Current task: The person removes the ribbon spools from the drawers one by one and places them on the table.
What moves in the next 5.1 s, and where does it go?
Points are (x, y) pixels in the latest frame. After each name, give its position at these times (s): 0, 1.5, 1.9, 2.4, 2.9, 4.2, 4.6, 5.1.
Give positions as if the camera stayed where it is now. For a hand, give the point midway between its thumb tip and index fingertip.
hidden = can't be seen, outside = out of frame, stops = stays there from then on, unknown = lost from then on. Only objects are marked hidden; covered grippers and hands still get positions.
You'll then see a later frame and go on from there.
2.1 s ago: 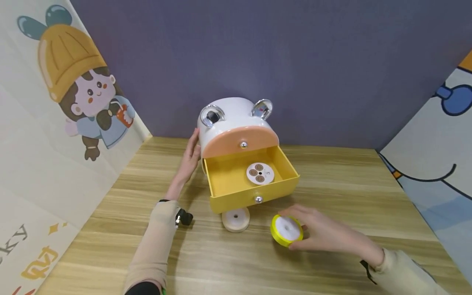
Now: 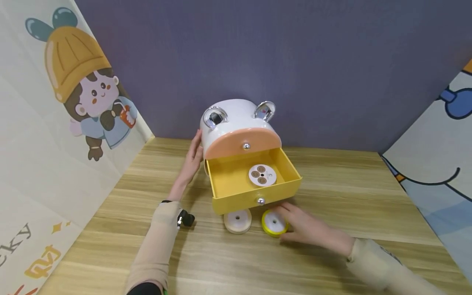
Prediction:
white ribbon spool with brown circles: (262, 175) (261, 175) (261, 175) (260, 175) (259, 173) (288, 162) (309, 168) (328, 181)
right hand: (278, 226) (260, 176) (260, 177) (261, 177) (259, 177) (288, 167) (308, 173) (328, 184)

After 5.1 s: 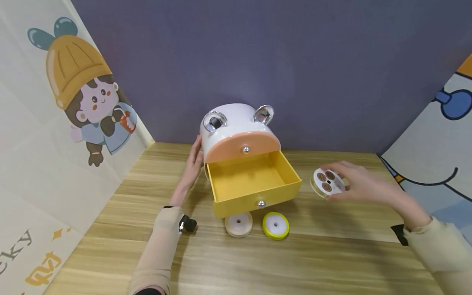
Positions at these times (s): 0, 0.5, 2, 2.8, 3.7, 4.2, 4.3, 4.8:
white ribbon spool with brown circles: (328, 183) (325, 197) (316, 220) (312, 217) stops
right hand: (328, 186) (324, 202) (316, 226) (283, 219) (257, 211) (257, 209) (256, 208) (254, 202)

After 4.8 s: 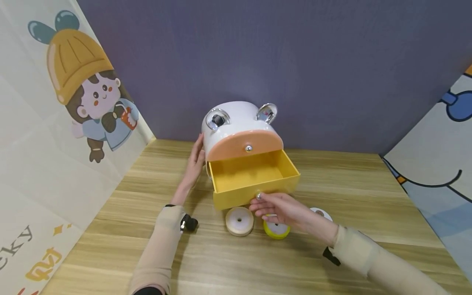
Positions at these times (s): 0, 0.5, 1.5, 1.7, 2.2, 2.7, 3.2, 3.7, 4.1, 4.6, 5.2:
yellow drawer: (253, 179) (251, 177) (248, 172) (248, 171) (246, 169) (245, 167) stops
right hand: (256, 201) (255, 193) (250, 182) (249, 180) (247, 175) (246, 173) (244, 171) (244, 170) (247, 177) (248, 187) (245, 186)

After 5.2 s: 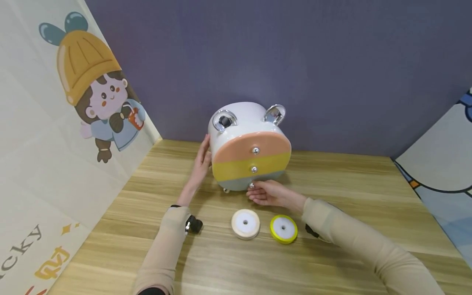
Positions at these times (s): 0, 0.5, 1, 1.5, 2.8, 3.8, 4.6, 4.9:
gray-green drawer: (251, 181) (252, 183) (252, 186) (253, 187) (254, 192) stops
right hand: (252, 188) (252, 190) (253, 195) (255, 199) (257, 210) (263, 207) (252, 197) (250, 199)

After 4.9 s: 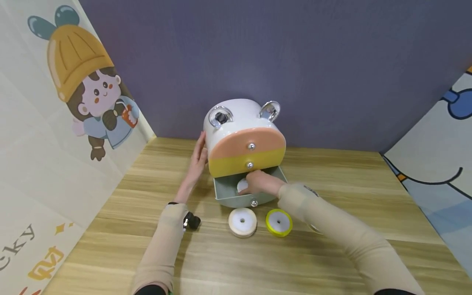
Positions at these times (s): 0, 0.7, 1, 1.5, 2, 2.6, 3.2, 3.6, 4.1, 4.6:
green ribbon spool: (247, 186) (248, 185) (248, 184) (249, 183) (251, 186) (257, 191) (271, 217) (278, 242) (273, 260) (272, 262)
right hand: (247, 194) (249, 193) (249, 189) (251, 186) (255, 189) (257, 189) (270, 215) (274, 242) (271, 262) (270, 264)

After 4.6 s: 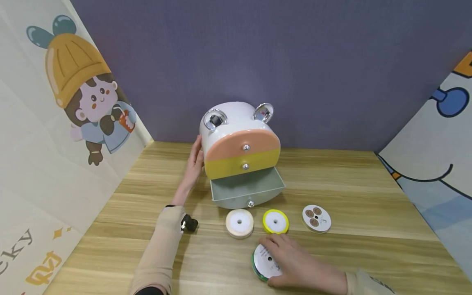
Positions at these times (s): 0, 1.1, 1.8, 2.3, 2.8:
right hand: (266, 263) (254, 213) (254, 208) (251, 203) (248, 195)

